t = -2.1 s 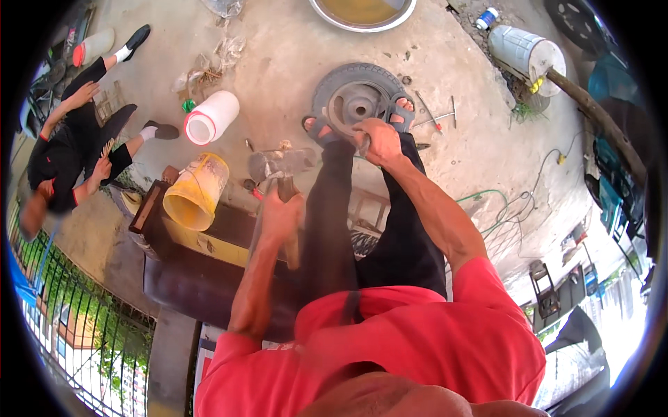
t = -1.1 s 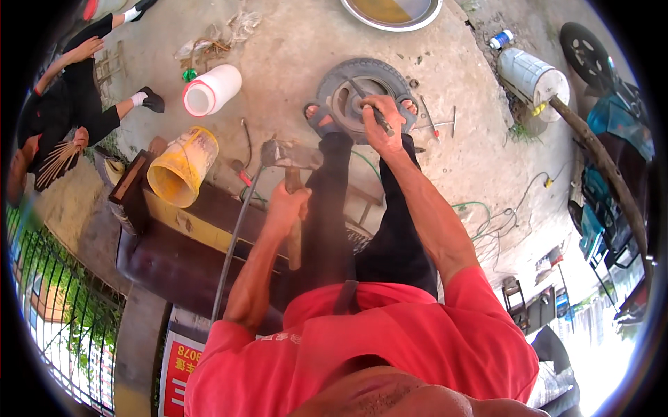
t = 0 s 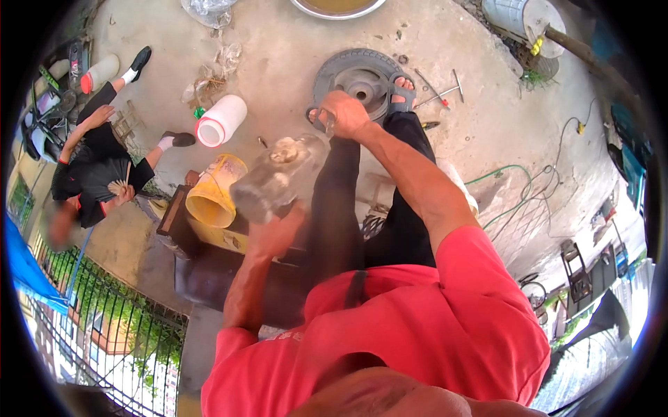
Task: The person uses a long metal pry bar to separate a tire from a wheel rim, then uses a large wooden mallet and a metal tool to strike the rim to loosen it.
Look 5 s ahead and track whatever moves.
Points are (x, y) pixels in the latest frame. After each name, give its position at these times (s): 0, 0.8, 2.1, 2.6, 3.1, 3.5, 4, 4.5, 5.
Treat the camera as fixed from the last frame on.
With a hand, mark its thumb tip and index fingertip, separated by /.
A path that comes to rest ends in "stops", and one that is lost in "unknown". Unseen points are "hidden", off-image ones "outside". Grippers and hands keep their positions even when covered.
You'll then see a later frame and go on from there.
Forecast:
wooden-handled sledge hammer: (278, 188) (188, 247) (107, 291) (188, 202) (217, 170) (259, 202) (283, 207) (273, 203) (267, 196)
long metal pry bar: (330, 121) (319, 115) (298, 101) (297, 98) (309, 116) (337, 119) (384, 103) (385, 99) (394, 94)
left hand: (296, 206)/(291, 204) (252, 237)/(248, 236) (170, 266)/(158, 258) (236, 211)/(230, 211) (251, 178)/(249, 179) (280, 217)/(275, 216) (303, 225)/(297, 223) (290, 219)/(288, 220) (285, 214)/(280, 212)
right hand: (323, 119)/(324, 115) (319, 119)/(319, 116) (304, 104)/(305, 102) (304, 97)/(304, 98) (311, 113)/(308, 110) (330, 118)/(326, 114) (374, 93)/(367, 88) (377, 94)/(368, 88) (385, 86)/(377, 81)

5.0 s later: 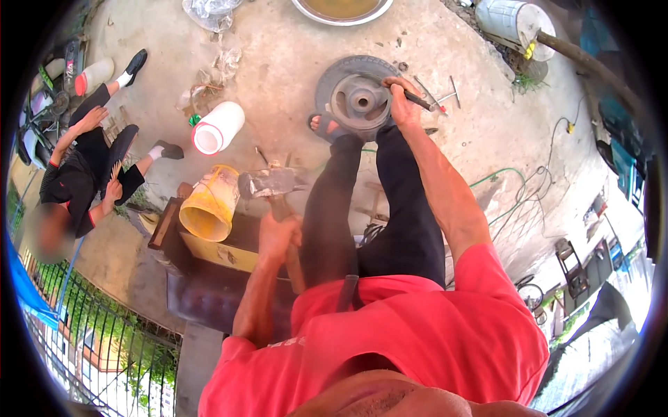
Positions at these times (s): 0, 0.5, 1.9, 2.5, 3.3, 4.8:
wooden-handled sledge hammer: (278, 198) (322, 198) (444, 81) (397, 67) (552, 5) hidden
long metal pry bar: (405, 94) (376, 101) (347, 66) (364, 106) (331, 76) (335, 83)
left hand: (297, 217)/(292, 216) (332, 218)/(327, 219) (346, 141)/(339, 144) (316, 129)/(311, 126) (291, 140)/(279, 132) (166, 343)/(161, 276)
right hand: (397, 86)/(388, 81) (364, 91)/(361, 89) (348, 68)/(346, 61) (356, 98)/(351, 96) (336, 74)/(330, 68) (339, 83)/(333, 77)

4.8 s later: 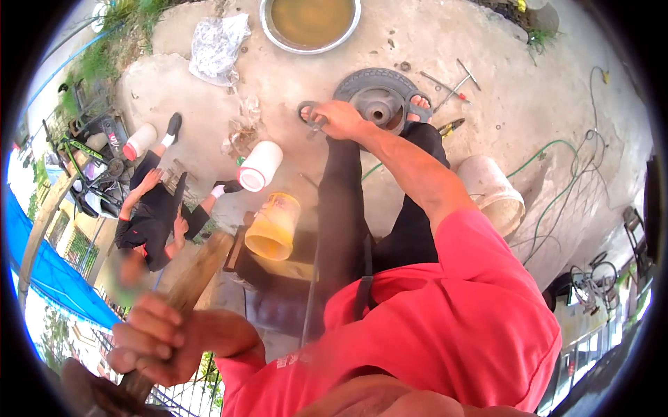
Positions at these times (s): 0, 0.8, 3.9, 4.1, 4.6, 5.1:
wooden-handled sledge hammer: (146, 365) (248, 174) (268, 85) stops
long metal pry bar: (318, 123) (327, 151) (392, 130) (397, 126) (383, 141) (376, 126)
left hand: (160, 319)/(155, 309) (260, 203)/(262, 198) (375, 106)/(387, 108) (379, 103)/(391, 106) (372, 116)/(382, 120) (367, 107)/(378, 113)
right hand: (321, 122)/(315, 118) (325, 140)/(319, 137) (410, 154)/(406, 143) (413, 152)/(411, 142) (395, 164)/(394, 156) (383, 148)/(389, 140)

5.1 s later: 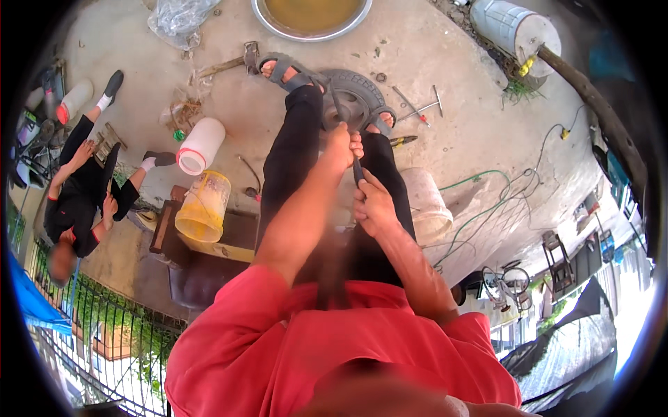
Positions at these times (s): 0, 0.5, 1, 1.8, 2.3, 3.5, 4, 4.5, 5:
long metal pry bar: (352, 151) (358, 151) (363, 141) (359, 143) (363, 143) (381, 157) (388, 163) (393, 159) (386, 165)
left hand: (343, 123)/(355, 134) (350, 123)/(360, 134) (355, 114)/(363, 125) (351, 120)/(363, 133) (355, 117)/(365, 128) (368, 120)/(379, 132) (375, 128)/(386, 142) stops
right hand: (361, 184)/(363, 170) (367, 181)/(366, 167) (373, 166)/(373, 156) (368, 178)/(372, 167) (371, 173)/(369, 161) (388, 181)/(388, 166) (399, 195)/(395, 179) (406, 185)/(402, 173) (392, 188)/(391, 175)

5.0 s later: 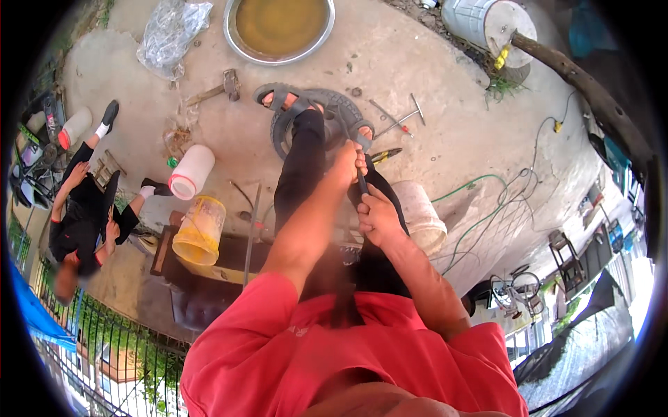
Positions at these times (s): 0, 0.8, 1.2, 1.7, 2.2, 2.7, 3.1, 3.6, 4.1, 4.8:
long metal pry bar: (360, 175) (368, 165) (370, 179) (374, 165) (375, 168) (357, 170) (314, 175) (299, 164) (305, 164) (298, 184)
left hand: (351, 138)/(361, 149) (356, 128)/(366, 136) (363, 145)/(371, 158) (360, 140)/(365, 145) (237, 227)/(243, 226) (299, 215)/(305, 215) (305, 162)/(320, 169) (299, 140)/(304, 146) (300, 137)/(305, 142) (291, 162)/(299, 166)
right hand: (363, 196)/(365, 184) (377, 181)/(377, 171) (378, 200)/(377, 188) (382, 182)/(382, 183) (379, 178)/(383, 180) (368, 186)/(372, 189) (326, 216)/(329, 199) (300, 194)/(306, 184) (303, 190)/(308, 179) (295, 213)/(305, 200)

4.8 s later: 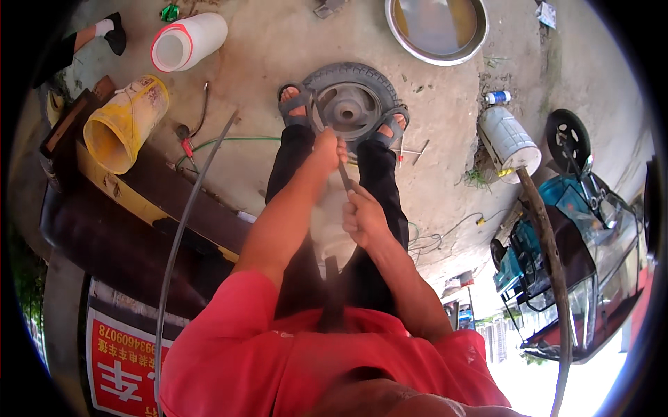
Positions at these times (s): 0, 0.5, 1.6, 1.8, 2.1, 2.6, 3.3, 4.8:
long metal pry bar: (337, 156) (338, 169) (332, 170) (331, 179) (351, 201) (370, 202) (367, 193) (429, 197)
left hand: (324, 124)/(336, 135) (326, 134)/(338, 144) (323, 140)/(330, 145) (317, 142)/(325, 150) (335, 166)/(347, 174) (351, 170)/(361, 175) (351, 165)/(355, 167) (366, 182)/(368, 180)
right hand: (347, 193)/(346, 181) (348, 206)/(347, 189) (334, 202)/(340, 186) (326, 214)/(331, 196) (355, 235)/(359, 215) (375, 227)/(376, 211) (366, 212)/(370, 198) (458, 234)/(457, 217)

